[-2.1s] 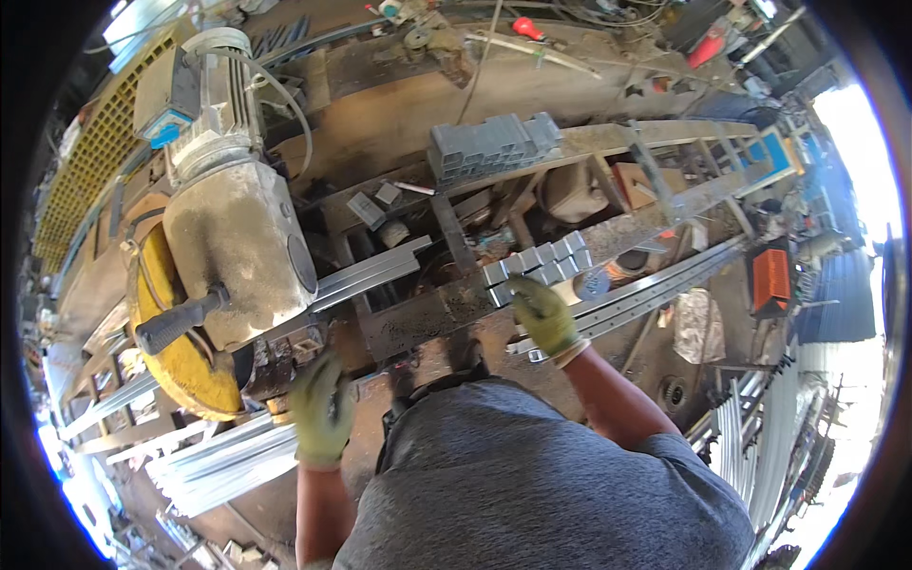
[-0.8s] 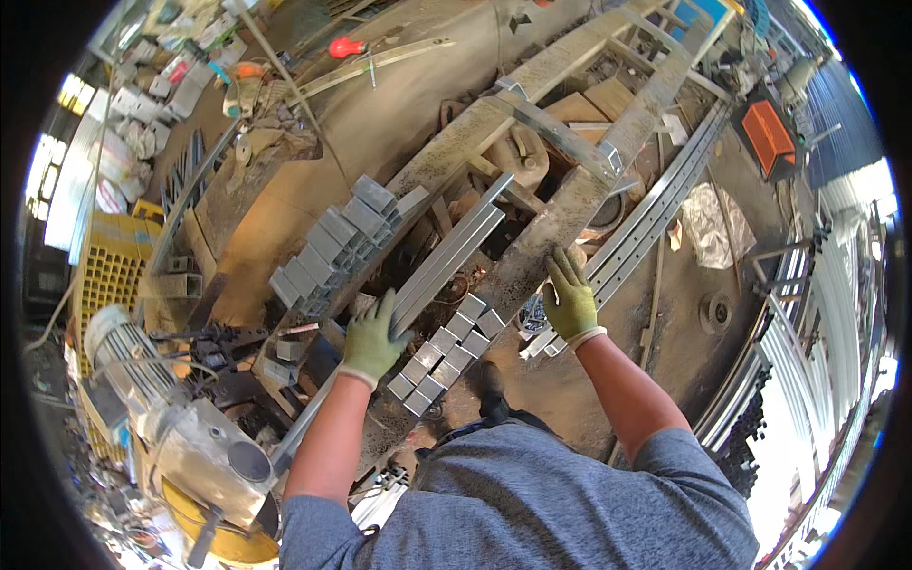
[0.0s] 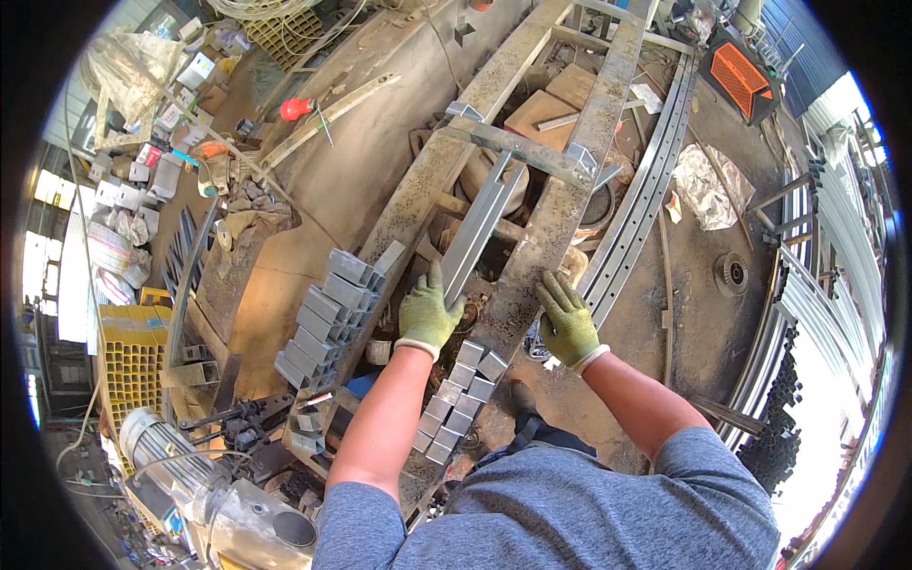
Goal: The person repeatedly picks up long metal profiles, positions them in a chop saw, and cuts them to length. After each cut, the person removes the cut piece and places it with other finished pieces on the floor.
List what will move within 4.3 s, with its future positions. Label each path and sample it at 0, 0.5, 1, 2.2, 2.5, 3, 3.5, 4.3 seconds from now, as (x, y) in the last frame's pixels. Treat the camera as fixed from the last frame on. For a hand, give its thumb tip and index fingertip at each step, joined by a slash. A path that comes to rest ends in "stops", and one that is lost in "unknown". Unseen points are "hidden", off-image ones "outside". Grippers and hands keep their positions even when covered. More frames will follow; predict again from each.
bundle of square metal tubes: (453, 274) (438, 291) (446, 279) (425, 331) (366, 440) (360, 483) stops
left hand: (461, 301)/(430, 259) (445, 306)/(438, 291) (464, 278)/(457, 267) (419, 386)/(402, 345) (375, 465)/(347, 452) outside outside (420, 556)/(408, 563)
right hand: (549, 315)/(538, 285) (548, 317)/(537, 286) (547, 322)/(536, 287) (551, 312)/(546, 272) (556, 284)/(541, 252) (408, 411)/(386, 396) (434, 484)/(411, 472) (431, 487)/(409, 473)

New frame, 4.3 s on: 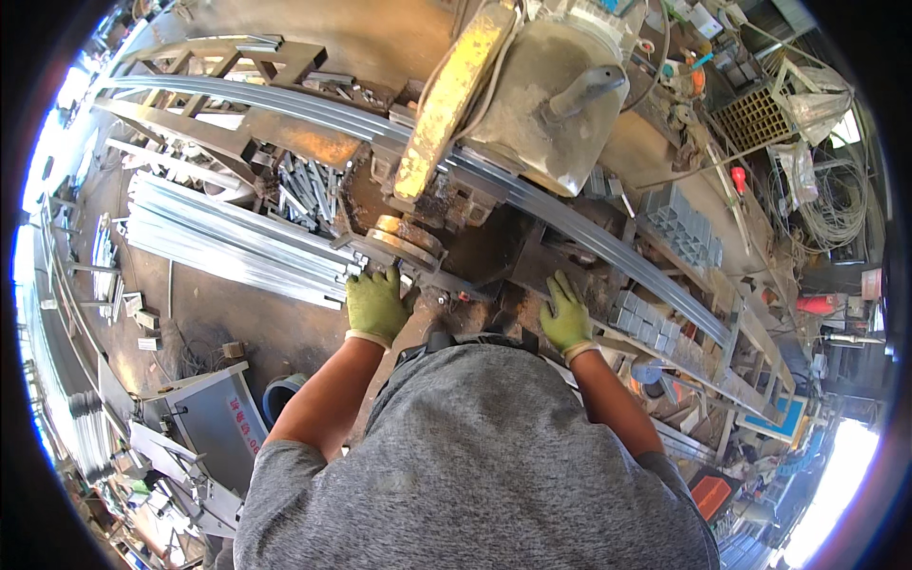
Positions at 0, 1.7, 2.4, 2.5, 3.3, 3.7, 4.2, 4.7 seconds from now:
left hand: (413, 292)/(388, 274) (392, 269)/(378, 254) (386, 264)/(376, 254) stops

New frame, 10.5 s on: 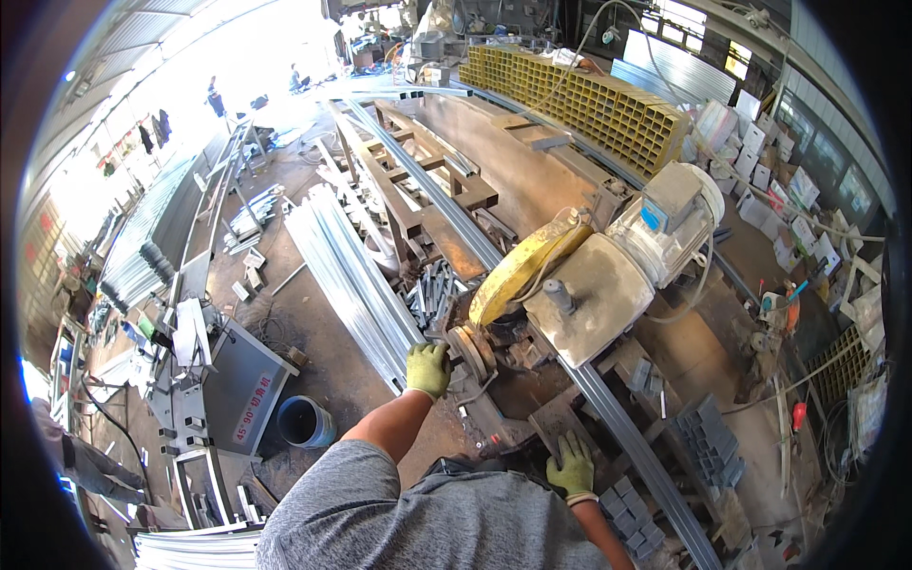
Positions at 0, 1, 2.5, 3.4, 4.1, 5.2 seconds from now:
bundle of square metal tubes: (630, 439) (630, 439) (630, 439) (630, 439) (630, 439) (714, 508)
vise handwheel: (436, 362) (439, 365) (442, 365) (442, 359) (474, 372) hidden
left hand: (446, 358)/(447, 347) (441, 357)/(443, 346) (441, 357)/(443, 344) (450, 366)/(445, 347) (448, 363)/(456, 357) (578, 403)/(602, 390)
right hand: (551, 460)/(561, 439) (545, 459)/(556, 438) (544, 458)/(556, 437) (545, 458)/(560, 439) (557, 455)/(572, 444) (695, 544)/(694, 535)

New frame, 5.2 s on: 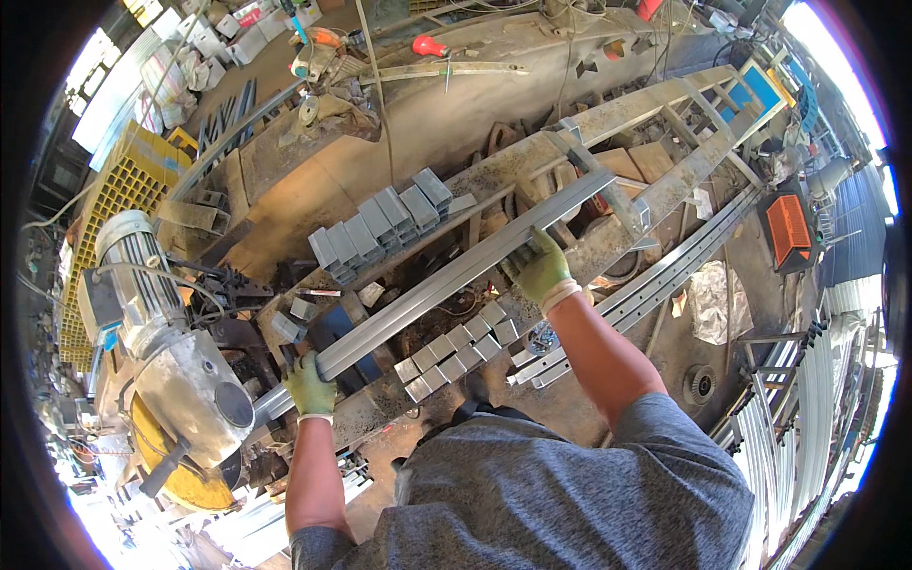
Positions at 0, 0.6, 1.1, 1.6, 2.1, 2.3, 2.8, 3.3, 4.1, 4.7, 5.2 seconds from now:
bundle of square metal tubes: (442, 285) (422, 293) (480, 267) (600, 417) (590, 559) outside outside hidden hidden hidden hidden
bundle of long square metal tubes: (163, 508) (163, 508) (163, 508) (163, 508) (163, 508) (163, 508) (163, 508) (163, 508) (163, 508) (172, 481) (180, 471)
left hand: (330, 378)/(314, 353) (339, 371)/(319, 345) (426, 318)/(403, 286) (450, 424)/(460, 379) (422, 436)/(463, 431) (464, 478)/(512, 479) outside outside/(580, 564) (246, 509)/(235, 504) (202, 446)/(201, 434) (212, 456)/(203, 431)
right hand: (533, 228)/(519, 228) (538, 209)/(523, 206) (631, 210)/(603, 189) (661, 456)/(657, 437) outside outside outside outside (620, 557)/(641, 557) (616, 551)/(632, 547) (567, 492)/(584, 479)

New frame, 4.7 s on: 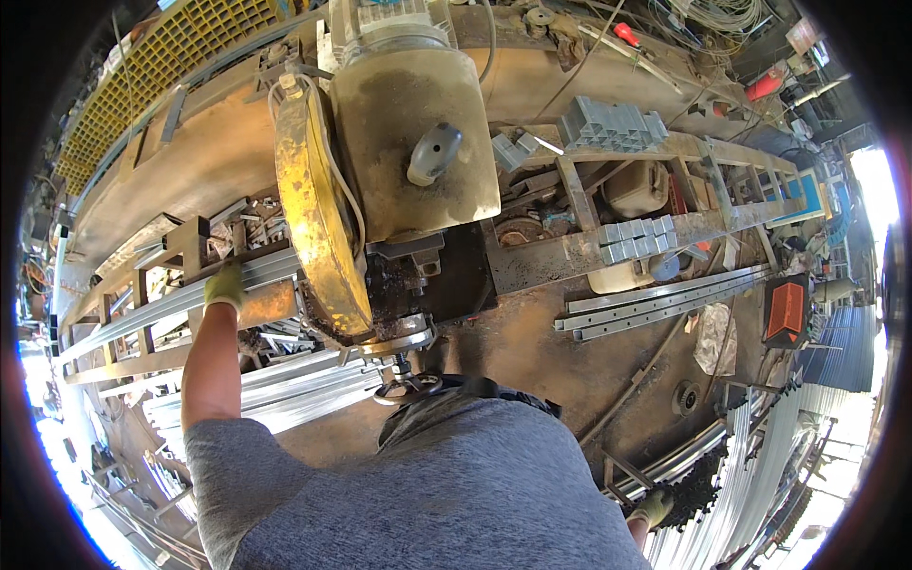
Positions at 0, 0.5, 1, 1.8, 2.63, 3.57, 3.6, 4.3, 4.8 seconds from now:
bundle of long square metal tubes: (185, 299) (190, 297) (393, 246) (459, 218) (562, 197) (637, 188) (634, 189) (629, 189) (561, 205)
left hand: (239, 272)/(243, 257) (242, 291)/(245, 255) (276, 370)/(272, 361) (518, 226)/(509, 191) (578, 215)/(589, 178) (647, 203)/(646, 172) (647, 200)/(642, 173) (643, 190)/(633, 168) (561, 223)/(561, 179)
right hand: (660, 484)/(667, 485) (653, 404)/(664, 396) (651, 342)/(655, 336) (678, 257)/(685, 238) (678, 258)/(686, 238) (674, 262)/(684, 240) stops

